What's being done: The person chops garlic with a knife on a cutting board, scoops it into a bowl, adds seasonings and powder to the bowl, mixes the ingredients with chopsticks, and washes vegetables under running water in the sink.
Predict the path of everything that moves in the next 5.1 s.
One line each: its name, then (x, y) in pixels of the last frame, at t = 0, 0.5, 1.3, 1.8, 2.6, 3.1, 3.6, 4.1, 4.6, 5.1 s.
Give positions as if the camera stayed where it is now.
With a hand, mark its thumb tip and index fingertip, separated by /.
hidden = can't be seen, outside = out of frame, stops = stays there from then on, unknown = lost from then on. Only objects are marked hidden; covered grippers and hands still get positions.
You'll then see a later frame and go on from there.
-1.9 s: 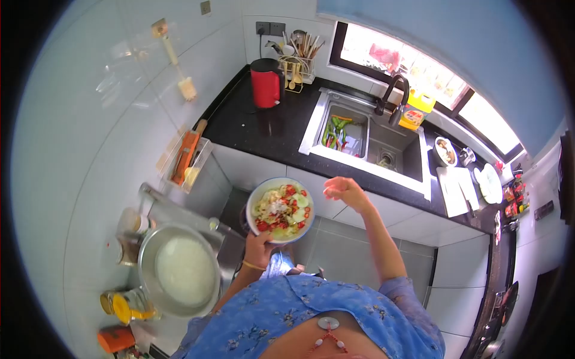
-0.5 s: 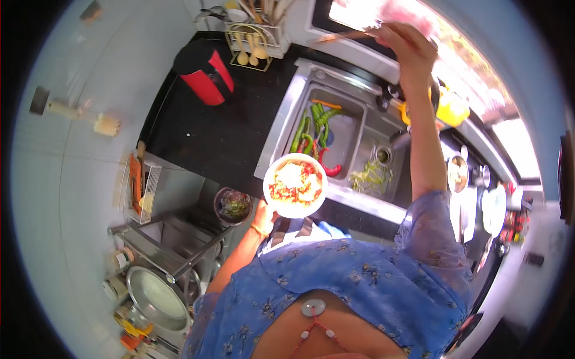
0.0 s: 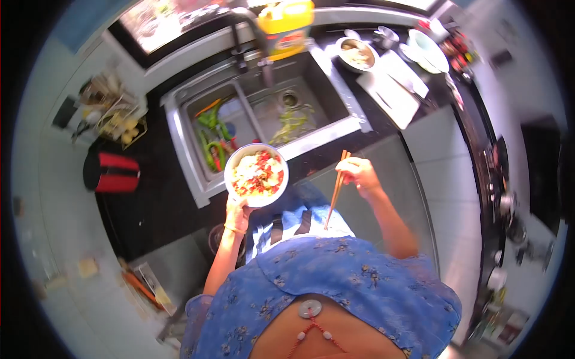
blue-rimmed bowl of sliced vegetables and chili: (257, 175) (341, 135) (373, 107) (371, 101) (375, 96) stops
pair of wooden chopsticks: (337, 188) (419, 120) (424, 95) (412, 97) (397, 93) (392, 79) (407, 78) (400, 95) (401, 83) (407, 81)
left hand: (249, 200)/(245, 182) (336, 156)/(329, 143) (364, 114)/(357, 110) (360, 99)/(355, 101) (358, 83)/(360, 91) (355, 83)/(358, 88) (358, 82)/(360, 88) (355, 87)/(358, 94) stops
right hand: (341, 166)/(340, 169) (427, 144)/(420, 130) (419, 93)/(415, 95) (413, 92)/(408, 93) (401, 88)/(396, 89) (392, 76)/(390, 77) (407, 74)/(404, 75) (402, 90)/(399, 92) (403, 81)/(401, 82) (407, 78)/(403, 79)

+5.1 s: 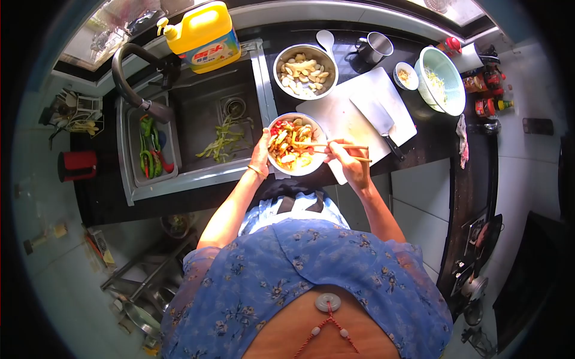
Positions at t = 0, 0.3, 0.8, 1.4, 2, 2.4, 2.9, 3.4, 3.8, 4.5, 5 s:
pair of wooden chopsticks: (332, 149) (317, 133) (341, 142) (328, 125) (325, 166) (330, 143) (334, 151) (330, 156) (335, 142) (322, 135) (327, 149)
right hand: (334, 145)/(329, 143) (316, 126)/(313, 127) (347, 138)/(343, 136) (332, 121)/(329, 119) (321, 168)/(317, 167) (332, 140)/(328, 138) (337, 149)/(333, 146) (334, 152)/(329, 149) (340, 138)/(336, 138) (322, 132)/(319, 131) (325, 149)/(321, 146)

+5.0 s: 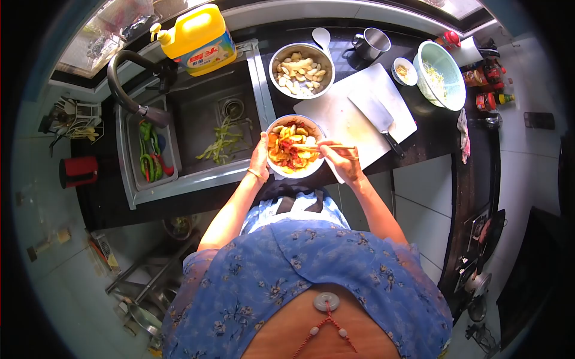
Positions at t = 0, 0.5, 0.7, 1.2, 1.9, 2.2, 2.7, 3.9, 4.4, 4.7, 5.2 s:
pair of wooden chopsticks: (324, 149) (330, 151) (335, 145) (330, 151) (333, 151) (312, 153) (312, 134) (335, 152) (323, 162) (346, 160) (331, 139)
right hand: (323, 149)/(318, 146) (335, 146)/(330, 144) (338, 141)/(332, 139) (335, 148)/(330, 147) (339, 145)/(333, 145) (309, 152)/(306, 149) (311, 134)/(308, 133) (338, 146)/(333, 144) (319, 162)/(316, 159) (349, 155)/(346, 153) (330, 138)/(326, 136)

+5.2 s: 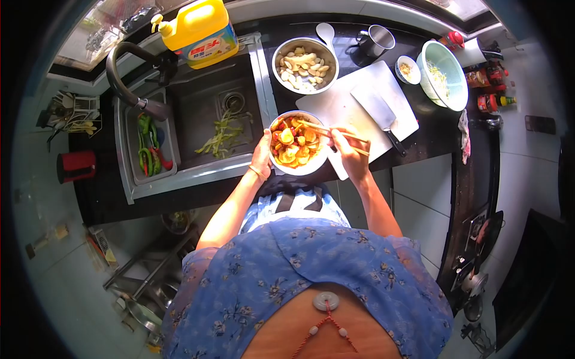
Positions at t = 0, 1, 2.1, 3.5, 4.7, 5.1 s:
blue-rimmed bowl of sliced vegetables and chili: (297, 143) (299, 144) (299, 145) (300, 146) (325, 169) (372, 197)
pair of wooden chopsticks: (335, 136) (343, 129) (355, 151) (347, 161) (374, 193) (397, 236)
left hand: (267, 130)/(280, 129) (269, 131)/(280, 132) (268, 130)/(281, 130) (270, 134)/(282, 134) (299, 154)/(312, 149) (359, 179)/(360, 174)
right hand: (334, 134)/(330, 132) (344, 127)/(339, 125) (353, 151)/(348, 148) (351, 155)/(347, 155) (376, 197)/(374, 191) (396, 231)/(394, 228)

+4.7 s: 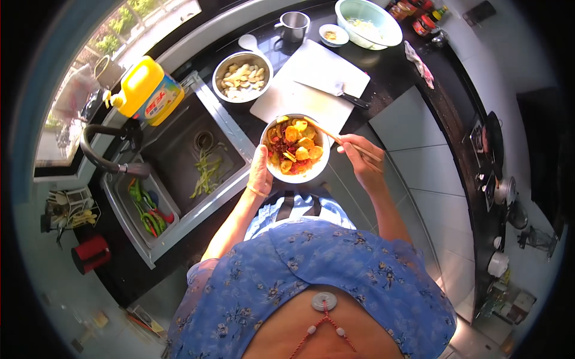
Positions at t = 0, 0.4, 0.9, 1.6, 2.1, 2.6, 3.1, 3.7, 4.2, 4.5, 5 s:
blue-rimmed bowl of sliced vegetables and chili: (295, 149) (366, 155) (446, 174) (490, 200) (497, 219) (498, 255) (497, 260) (497, 249) stops
pair of wooden chopsticks: (343, 143) (394, 174) (443, 197) (485, 222) (501, 233) (497, 266) (498, 270) (500, 259) (499, 257) (500, 259) (503, 252)
left hand: (265, 146)/(276, 138) (329, 142)/(331, 139) (419, 157)/(417, 153) (482, 182)/(479, 187) (494, 204)/(489, 209) (497, 242)/(492, 246) (496, 249)/(492, 252) (495, 241)/(492, 241) stops
right hand: (348, 145)/(343, 141) (391, 171)/(387, 169) (440, 202)/(442, 197) (487, 219)/(485, 217) (501, 232)/(500, 230) (497, 266)/(497, 265) (498, 270)/(498, 268) (501, 258)/(501, 257) (500, 256)/(500, 255) (501, 259)/(500, 258) (503, 252)/(503, 251)

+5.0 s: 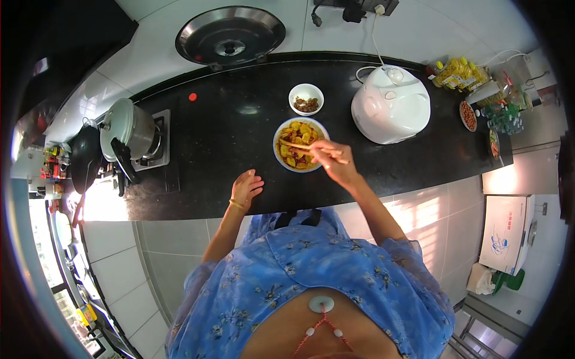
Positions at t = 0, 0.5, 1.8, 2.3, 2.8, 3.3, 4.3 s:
pair of wooden chopsticks: (313, 150) (329, 144) (311, 158) (308, 159) (337, 159) (334, 136) (329, 154)
left hand: (253, 172)/(254, 171) (239, 188)/(242, 186) (242, 188)/(246, 186) (262, 179)/(265, 177) (286, 162)/(274, 147) (286, 164)/(275, 147) (285, 169)/(277, 147)
right hand: (313, 151)/(311, 149) (326, 140)/(324, 138) (310, 157)/(308, 155) (303, 157)/(302, 155) (339, 156)/(336, 154) (332, 132)/(331, 131) (334, 152)/(331, 150)

